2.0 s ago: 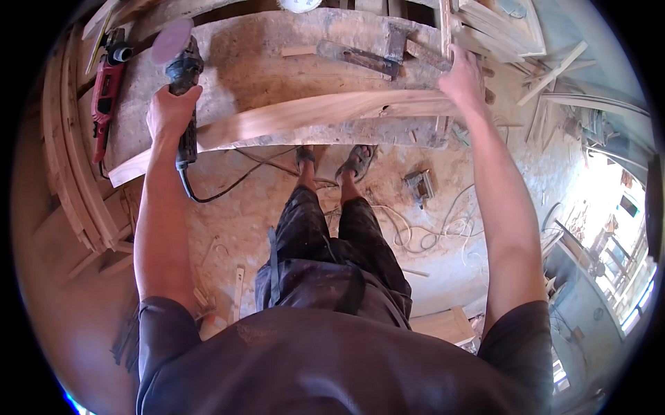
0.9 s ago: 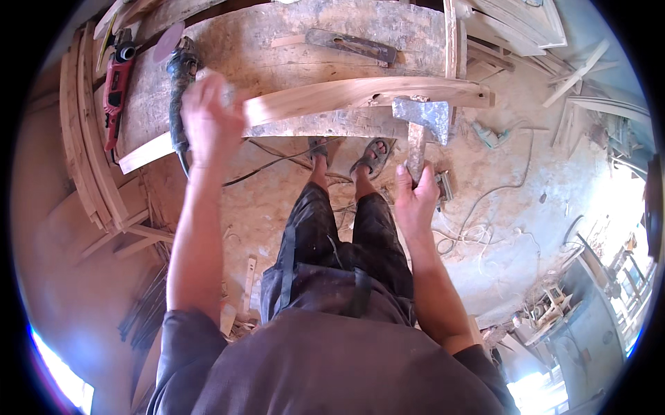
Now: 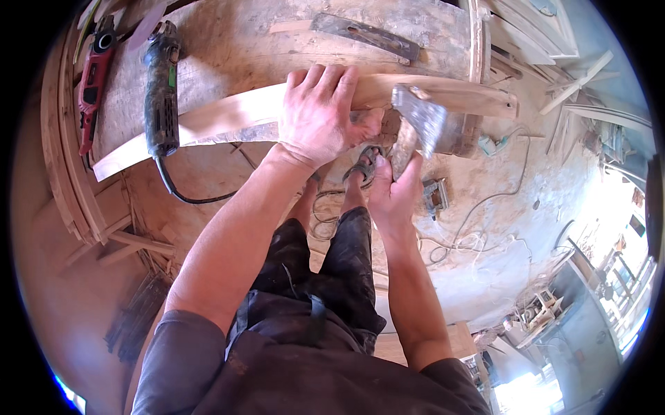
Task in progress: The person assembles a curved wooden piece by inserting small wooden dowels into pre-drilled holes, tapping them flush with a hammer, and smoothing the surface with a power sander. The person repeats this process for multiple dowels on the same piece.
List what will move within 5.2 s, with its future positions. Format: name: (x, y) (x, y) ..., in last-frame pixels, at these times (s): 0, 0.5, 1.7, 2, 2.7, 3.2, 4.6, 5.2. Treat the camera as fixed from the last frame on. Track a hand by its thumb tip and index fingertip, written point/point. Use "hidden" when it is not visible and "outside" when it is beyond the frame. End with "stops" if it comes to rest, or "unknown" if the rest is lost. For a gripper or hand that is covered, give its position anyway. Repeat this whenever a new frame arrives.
wooden-handled hatchet hammer: (406, 143) (403, 147) (401, 142) (439, 172) (379, 162) (378, 160) (446, 109) (446, 109)
curved wooden piece with slot: (306, 98) (305, 100) (303, 100) (311, 97) (315, 96) (316, 94) (353, 42) (339, 10)
left hand: (371, 112)/(355, 71) (373, 111)/(356, 71) (373, 112)/(355, 70) (367, 108)/(355, 67) (361, 108)/(350, 69) (360, 109)/(354, 65) (316, 61)/(298, 34) (233, 6)/outside
right hand: (382, 161)/(398, 149) (380, 161)/(396, 152) (380, 163)/(396, 144) (406, 178)/(411, 174) (358, 172)/(366, 168) (358, 174)/(369, 165) (374, 243)/(370, 244) (417, 207)/(424, 206)

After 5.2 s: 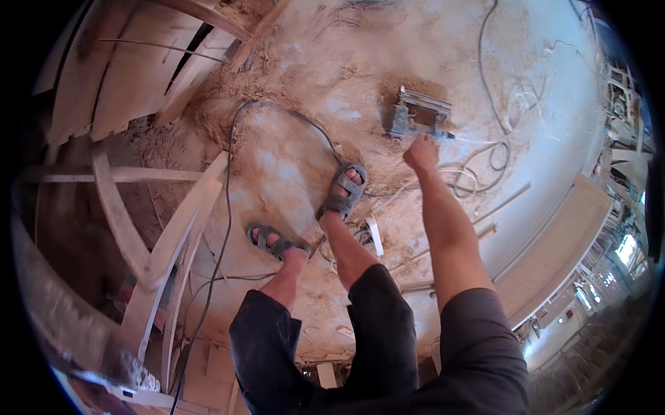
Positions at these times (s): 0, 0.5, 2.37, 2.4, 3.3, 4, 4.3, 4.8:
curved wooden piece with slot: (54, 298) (44, 306) (101, 366) (100, 366) (100, 365) (101, 365) (101, 365) (98, 360)
gray pneumatic nail gun: (419, 114) (386, 146) outside outside outside (129, 409) (132, 410) (256, 406)
left hand: (76, 348)/(65, 339) (88, 352)/(77, 346) (83, 358)/(74, 350) (83, 358)/(74, 350) (89, 357)/(70, 349) (85, 359)/(70, 346) (86, 358)/(71, 348) (94, 349)/(68, 342)
right hand: (413, 147)/(420, 136) (388, 164)/(390, 158) outside outside outside outside outside/(141, 414) outside

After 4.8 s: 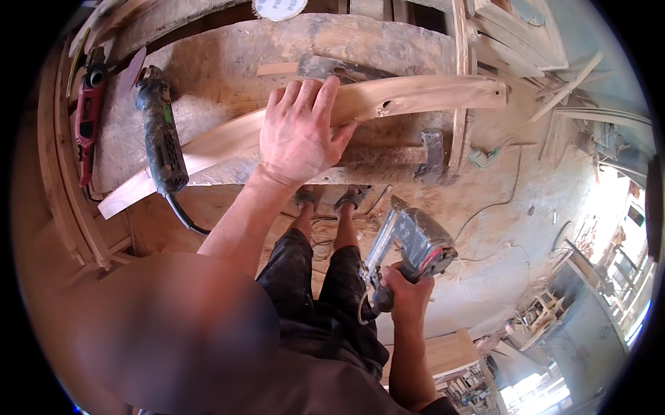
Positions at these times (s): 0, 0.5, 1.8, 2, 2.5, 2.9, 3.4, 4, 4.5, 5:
wooden-handled hatchet hammer: (403, 156) (403, 156) (403, 156) (403, 156) (449, 203) (400, 91) (405, 64) (398, 87) (415, 70) (395, 93)
curved wooden piece with slot: (296, 114) (296, 107) (293, 120) (301, 118) (287, 125) stops
gray pneumatic nail gun: (408, 247) (412, 252) (444, 213) stops
left hand: (346, 123)/(335, 79) (332, 126)/(311, 83) (339, 123)/(325, 93) (338, 140)/(334, 91) (339, 131)/(331, 86) (338, 135)/(325, 107) stops
right hand: (386, 272)/(392, 268) (407, 265)/(421, 242) (390, 213)/(401, 191) (361, 161)/(375, 143) (420, 234)/(456, 207) (429, 156)/(413, 89) (434, 131)/(421, 53) (423, 153)/(410, 86) (421, 145)/(421, 69) (421, 159)/(404, 91)

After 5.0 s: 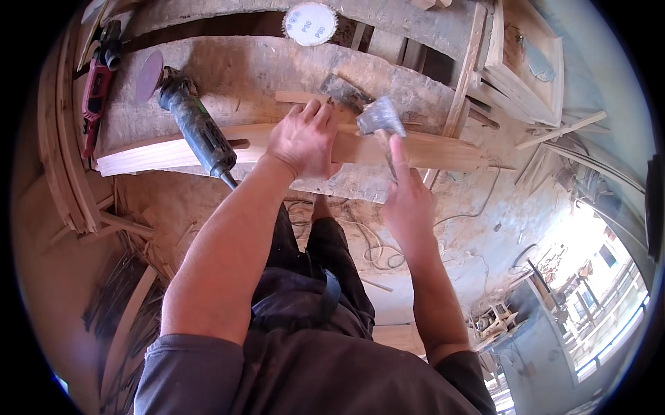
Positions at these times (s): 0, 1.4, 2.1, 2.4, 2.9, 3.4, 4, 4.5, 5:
wooden-handled hatchet hammer: (388, 145) (400, 137) (412, 111) (406, 108) (413, 116) (397, 132) (396, 139) (394, 148) (411, 147)
right hand: (397, 187)/(396, 137) (407, 173)/(409, 122) (426, 150)/(411, 98) (429, 149)/(407, 100) (426, 158)/(409, 107) (413, 163)/(404, 116) (407, 174)/(403, 124) (397, 179)/(402, 134) (398, 177)/(413, 134)

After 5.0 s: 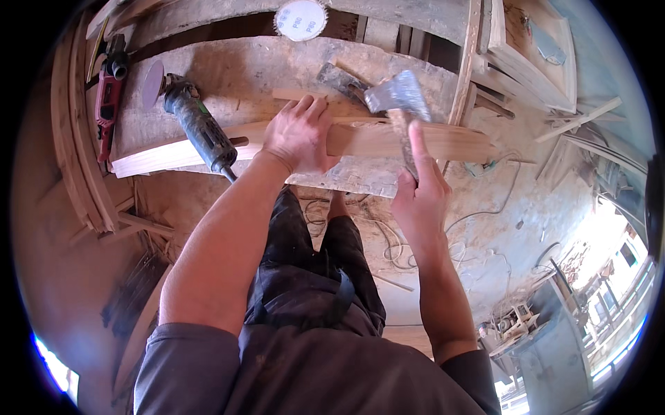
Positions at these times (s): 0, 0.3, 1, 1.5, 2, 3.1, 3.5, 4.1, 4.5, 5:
dark angle grinder with sanding disc: (195, 122) (195, 122) (195, 122) (195, 122) (195, 122) (195, 122) (195, 122) (208, 106) (206, 141) (419, 232)
wooden-handled hatchet hammer: (403, 133) (401, 135) (381, 155) (390, 243) (394, 246) (397, 231) (391, 234) (362, 217) stops
curved wooden piece with slot: (294, 136) (294, 136) (295, 137) (301, 131) (304, 137) (317, 136) (298, 135) stops
left hand: (329, 147)/(328, 116) (330, 146)/(329, 115) (335, 143)/(330, 117) (330, 149)/(337, 109) (349, 158)/(351, 117) (378, 131)/(375, 93) (349, 105)/(353, 87) (214, 82)/(207, 88) (207, 146)/(217, 127) (420, 217)/(427, 217)
right hand: (401, 169)/(411, 121) (400, 169)/(406, 120) (404, 180)/(403, 129) (367, 208)/(402, 198) (370, 201)/(396, 193) (361, 202)/(397, 189) (360, 200)/(395, 189) (365, 188)/(380, 172) (267, 194)/(287, 166) (407, 276)/(382, 261)

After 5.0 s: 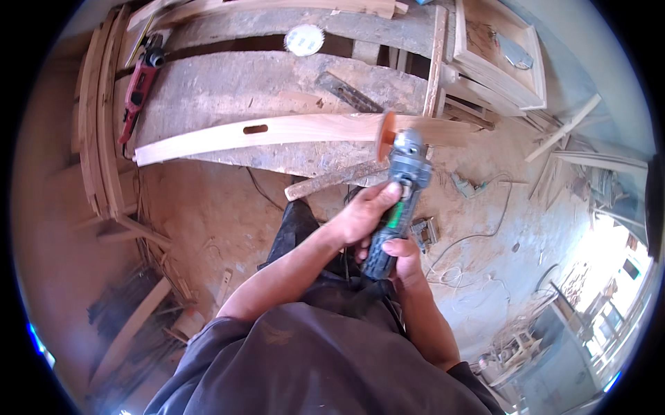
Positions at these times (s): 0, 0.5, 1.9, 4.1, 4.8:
dark angle grinder with sanding disc: (398, 199) (397, 178) (440, 188) (414, 192) (438, 205)
curved wooden piece with slot: (296, 129) (296, 129) (298, 131) (327, 128) (327, 128)
left hand: (398, 187)/(408, 197) (382, 182)/(402, 184) (246, 112)/(249, 124) (427, 227)/(423, 221) (421, 200)/(432, 212)
right hand: (389, 245)/(367, 236) (380, 232)/(387, 214) (414, 225)/(424, 214) (390, 239)/(402, 223) (411, 248)/(410, 235)

